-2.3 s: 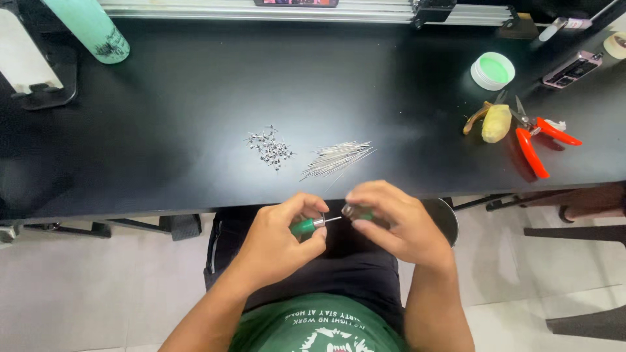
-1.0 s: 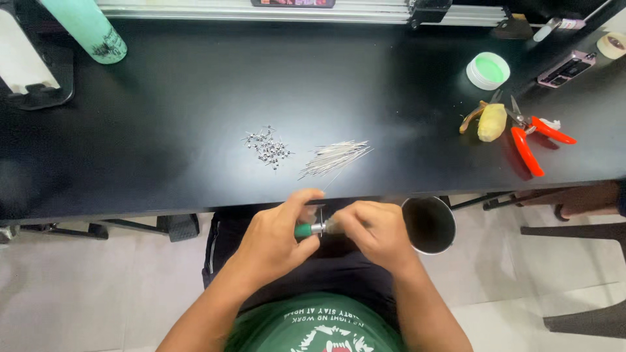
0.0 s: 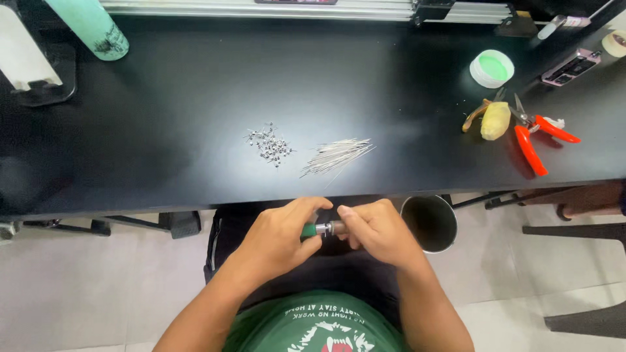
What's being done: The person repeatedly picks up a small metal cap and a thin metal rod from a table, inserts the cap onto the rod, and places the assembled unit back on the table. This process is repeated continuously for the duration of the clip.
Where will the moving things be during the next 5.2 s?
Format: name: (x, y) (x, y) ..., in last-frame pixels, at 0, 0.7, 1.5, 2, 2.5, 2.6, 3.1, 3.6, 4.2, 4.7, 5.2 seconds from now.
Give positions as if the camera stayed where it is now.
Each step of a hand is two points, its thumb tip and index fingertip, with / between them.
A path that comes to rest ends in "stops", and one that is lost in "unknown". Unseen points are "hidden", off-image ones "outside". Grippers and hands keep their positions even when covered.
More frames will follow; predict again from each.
green coiling tool with thin metal rod: (311, 230) (244, 167) (312, 233) (305, 222) (311, 231) (315, 229) (312, 227) (309, 229) (305, 219) (249, 169) (292, 212)
green and metal winding cap: (338, 228) hidden hidden (355, 214) (344, 228) (344, 228) (338, 225) (336, 224) (358, 210) hidden hidden
thin metal wire: hidden hidden (334, 227) (322, 214) (331, 239) (331, 226) (326, 226) (322, 228) (320, 216) hidden hidden
left hand: (312, 230)/(327, 204) (271, 158)/(254, 144) (328, 238)/(342, 222) (322, 227)/(321, 208) (324, 239)/(321, 216) (331, 239)/(326, 214) (314, 225)/(330, 206) (311, 230)/(323, 223) (316, 232)/(321, 179) (276, 164)/(255, 140) (314, 206)/(314, 189)
right hand: (340, 209)/(349, 246) (348, 164)/(346, 155) (345, 202)/(346, 206) (354, 222)/(349, 209) (349, 223)/(346, 222) (352, 207)/(351, 237) (346, 209)/(352, 242) (341, 210)/(334, 221) (360, 214)/(351, 201) (375, 148)/(372, 146) (353, 157)/(364, 157)

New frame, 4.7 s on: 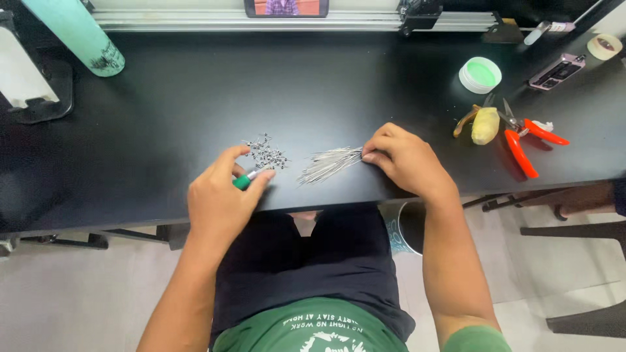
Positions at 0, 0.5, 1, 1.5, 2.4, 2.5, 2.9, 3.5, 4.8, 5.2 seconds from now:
green coiling tool with thin metal rod: (244, 181) (286, 221) (289, 227) (303, 230) (299, 230) (300, 230) (296, 235) (306, 238) (303, 237) (278, 204)
green and metal winding cap: hidden hidden hidden hidden (353, 216) (350, 219) (340, 224) (332, 232) (331, 235) (376, 178)
thin metal wire: hidden hidden hidden hidden (317, 220) (318, 222) (314, 226) (318, 236) (322, 236) hidden
left hand: (270, 175)/(248, 152) (308, 215)/(308, 199) (312, 221)/(314, 208) (319, 229)/(323, 218) (318, 232)/(318, 213) (317, 233)/(317, 215) (314, 240)/(314, 220) (309, 240)/(318, 230) (306, 239)/(320, 209) (295, 210)/(284, 158)
right hand: (367, 156)/(364, 154) (346, 166)/(357, 166) (337, 160)/(346, 165) (341, 169)/(344, 176) (351, 224)/(343, 205) (348, 228)/(346, 213) (350, 226)/(344, 228) (337, 224)/(338, 241) (331, 221)/(342, 256) (366, 186)/(358, 163)

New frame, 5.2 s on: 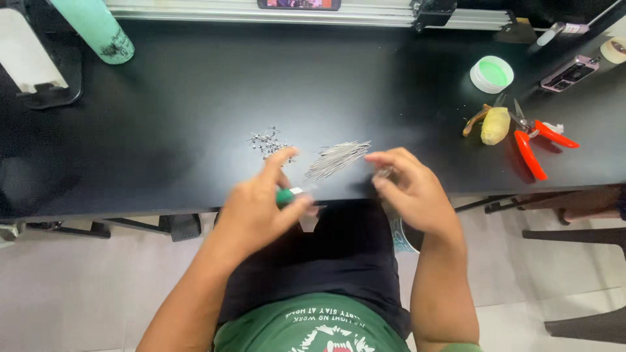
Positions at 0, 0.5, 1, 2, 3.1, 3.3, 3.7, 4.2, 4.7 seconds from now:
green coiling tool with thin metal rod: (286, 197) (277, 205) (316, 236) (308, 233) (311, 230) (310, 230) (309, 229) (255, 170) (297, 222)
green and metal winding cap: (384, 174) (377, 194) (369, 216) (339, 230) (338, 227) (339, 227) (337, 226) hidden hidden
left hand: (302, 204)/(292, 151) (301, 202)/(298, 183) (329, 240)/(341, 223) (322, 239)/(329, 222) (317, 231)/(335, 208) (308, 231)/(322, 224) (315, 232)/(328, 191) (275, 165)/(262, 146) (319, 223)/(324, 206)
right hand: (374, 182)/(367, 159) (348, 153)/(352, 157) (335, 227)/(345, 230) (349, 232)/(347, 241) (345, 214)/(351, 241) (335, 236)/(330, 225) (338, 218)/(332, 231) (365, 163)/(359, 150) (353, 167)/(355, 170)

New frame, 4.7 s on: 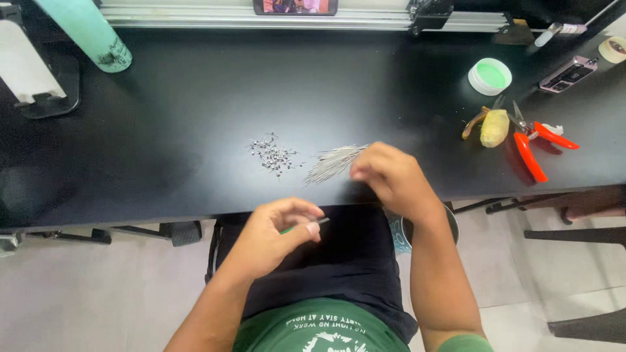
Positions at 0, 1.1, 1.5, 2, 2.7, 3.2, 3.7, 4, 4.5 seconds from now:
green coiling tool with thin metal rod: (294, 228) (304, 236) (310, 238) (310, 237) (311, 241) (312, 238) (251, 172) (262, 201) (296, 229)
green and metal winding cap: hidden (350, 228) (342, 235) (342, 234) (341, 237) (340, 236) hidden hidden hidden
thin metal wire: hidden (322, 229) (330, 246) (326, 227) (325, 241) (331, 236) hidden hidden hidden
left hand: (316, 228)/(322, 211) (322, 240)/(320, 224) (323, 250)/(320, 226) (317, 238)/(333, 210) (313, 241)/(326, 234) (318, 239)/(336, 205) (275, 167)/(256, 148) (287, 195)/(284, 174) (318, 226)/(322, 211)
right hand: (351, 172)/(352, 175) (350, 233)/(348, 227) (346, 234)/(346, 234) (341, 232)/(335, 228) (340, 245)/(334, 237) (341, 223)/(339, 248) (366, 165)/(359, 152) (351, 157)/(356, 158) (356, 155)/(359, 158)

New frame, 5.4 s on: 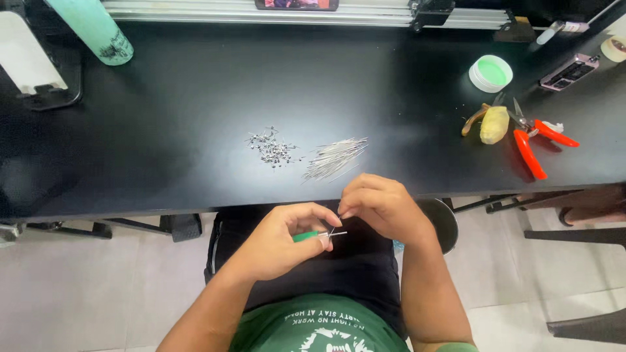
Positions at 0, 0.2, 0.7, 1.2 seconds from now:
green and metal winding cap: hidden (358, 201) (337, 230) (340, 226)
thin metal wire: (333, 230) (320, 204) (327, 229) (323, 234)
left hand: (324, 240)/(338, 226) (321, 231)/(324, 212) (321, 240)/(328, 221) (312, 229)/(320, 225)
right hand: (340, 207)/(342, 211) (357, 210)/(342, 184) (348, 233)/(346, 242) (337, 236)/(333, 224)

